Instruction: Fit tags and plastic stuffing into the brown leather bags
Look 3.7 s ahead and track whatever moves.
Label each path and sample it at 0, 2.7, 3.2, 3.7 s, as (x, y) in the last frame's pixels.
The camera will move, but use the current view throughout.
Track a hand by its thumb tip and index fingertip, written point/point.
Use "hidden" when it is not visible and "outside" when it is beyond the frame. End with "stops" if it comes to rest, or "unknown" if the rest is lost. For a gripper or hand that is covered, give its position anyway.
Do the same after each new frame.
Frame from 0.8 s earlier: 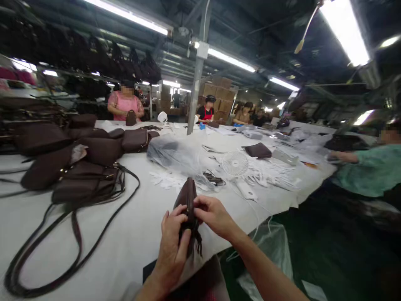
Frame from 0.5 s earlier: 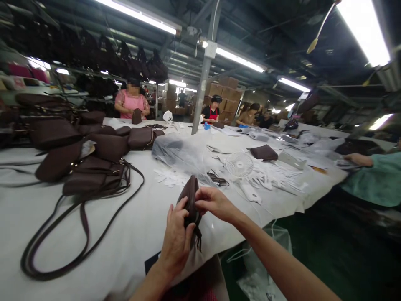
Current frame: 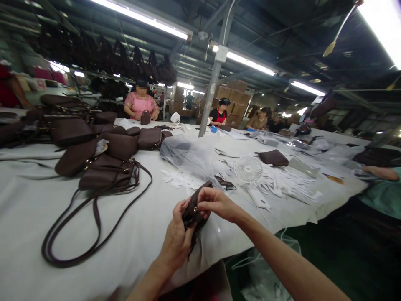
brown leather bag: (196, 209) outside stops
brown leather bag: (76, 158) (70, 155) (20, 188) (106, 176)
left hand: (192, 221)/(186, 201) (106, 173)/(106, 174) outside/(16, 54) outside

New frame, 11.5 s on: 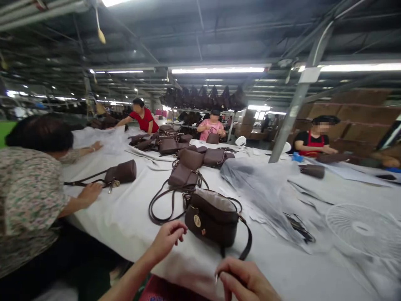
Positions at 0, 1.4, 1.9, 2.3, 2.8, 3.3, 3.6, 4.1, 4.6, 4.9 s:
brown leather bag: (212, 219) (202, 212) stops
black hang tag with gold lettering: hidden hidden (203, 203) (197, 201) (196, 202) (196, 205) (196, 207) (186, 204) stops
left hand: (183, 229)/(187, 230) (180, 186)/(180, 184) (181, 184)/(180, 185) (181, 186)/(181, 186) (187, 191)/(181, 183) (186, 194)/(176, 182) (178, 191)/(180, 179) (179, 183)/(183, 175) (185, 187)/(184, 186) (183, 185)/(184, 185)

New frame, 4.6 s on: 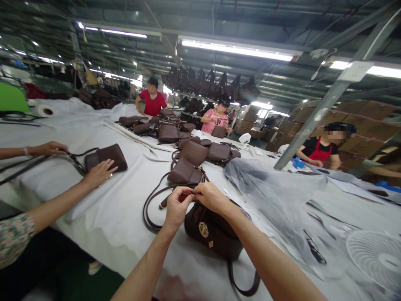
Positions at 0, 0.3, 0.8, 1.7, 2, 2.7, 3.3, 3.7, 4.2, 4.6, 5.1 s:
brown leather bag: (214, 232) (214, 232) (213, 231) (215, 232) (216, 231) (218, 231) (221, 232) (221, 233) (226, 233) (226, 229) (241, 242)
black hang tag with gold lettering: (196, 217) (197, 217) (197, 216) (201, 195) (202, 188) (186, 191) (177, 204) (171, 213) (163, 225) (183, 231) (183, 231)
left hand: (193, 195)/(192, 193) (190, 193)/(192, 193) (190, 193)/(191, 193) (185, 191)/(183, 194) (182, 192)/(185, 197) (174, 192)/(177, 196) (182, 201)/(184, 193) (183, 215)/(189, 204) (157, 230)/(154, 234) (192, 195)/(191, 202) (233, 172)/(236, 171)
right hand: (194, 195)/(194, 200) (193, 195)/(195, 202) (194, 195)/(196, 202) (203, 219)/(202, 220) (202, 195)/(197, 194) (193, 193)/(188, 192) (191, 200)/(189, 199) (195, 202)/(193, 204) (208, 207)/(201, 183) (211, 210)/(199, 192) (238, 183)/(248, 171)

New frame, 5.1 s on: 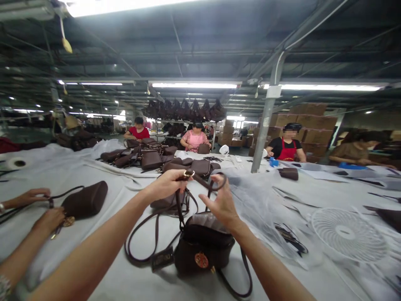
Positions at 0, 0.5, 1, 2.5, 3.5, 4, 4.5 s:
brown leather bag: (204, 247) (208, 257) (198, 255) (187, 261) (174, 254) stops
black hang tag with gold lettering: (163, 258) (164, 266) (163, 266) hidden hidden (144, 256) (145, 257)
left hand: (189, 186)/(192, 184) (202, 180)/(193, 185) (179, 176)/(174, 180) (159, 165)/(161, 167) (167, 169)/(164, 173) (171, 185)/(166, 189) (167, 173)/(162, 182)
right hand: (201, 194)/(206, 182) (204, 192)/(206, 164) (193, 197)/(197, 163) (276, 241)/(262, 217) (201, 187)/(206, 193) (209, 178)/(210, 181) (186, 198)/(185, 201)

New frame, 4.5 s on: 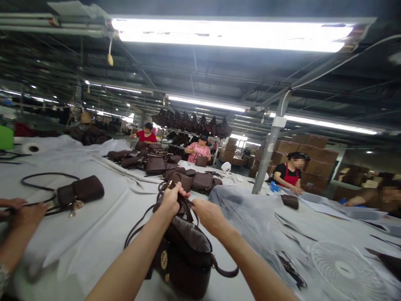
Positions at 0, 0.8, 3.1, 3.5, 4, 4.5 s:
brown leather bag: (183, 260) (187, 257) (203, 256) (198, 258) stops
black hang tag with gold lettering: (148, 259) (151, 259) (176, 249) (171, 256) (168, 258) (168, 254)
black hang tag with white label: hidden hidden (281, 258) (288, 244) outside (269, 288)
left hand: (180, 180)/(176, 187) (202, 216)/(207, 205) (205, 209)/(195, 216) (200, 206)/(193, 214) (200, 211)/(196, 214) (202, 210)/(195, 213)
right hand: (197, 207)/(194, 209) (206, 207)/(203, 184) (288, 259)/(284, 261) (290, 247)/(287, 248) (280, 297)/(272, 288) (258, 293)/(253, 297)

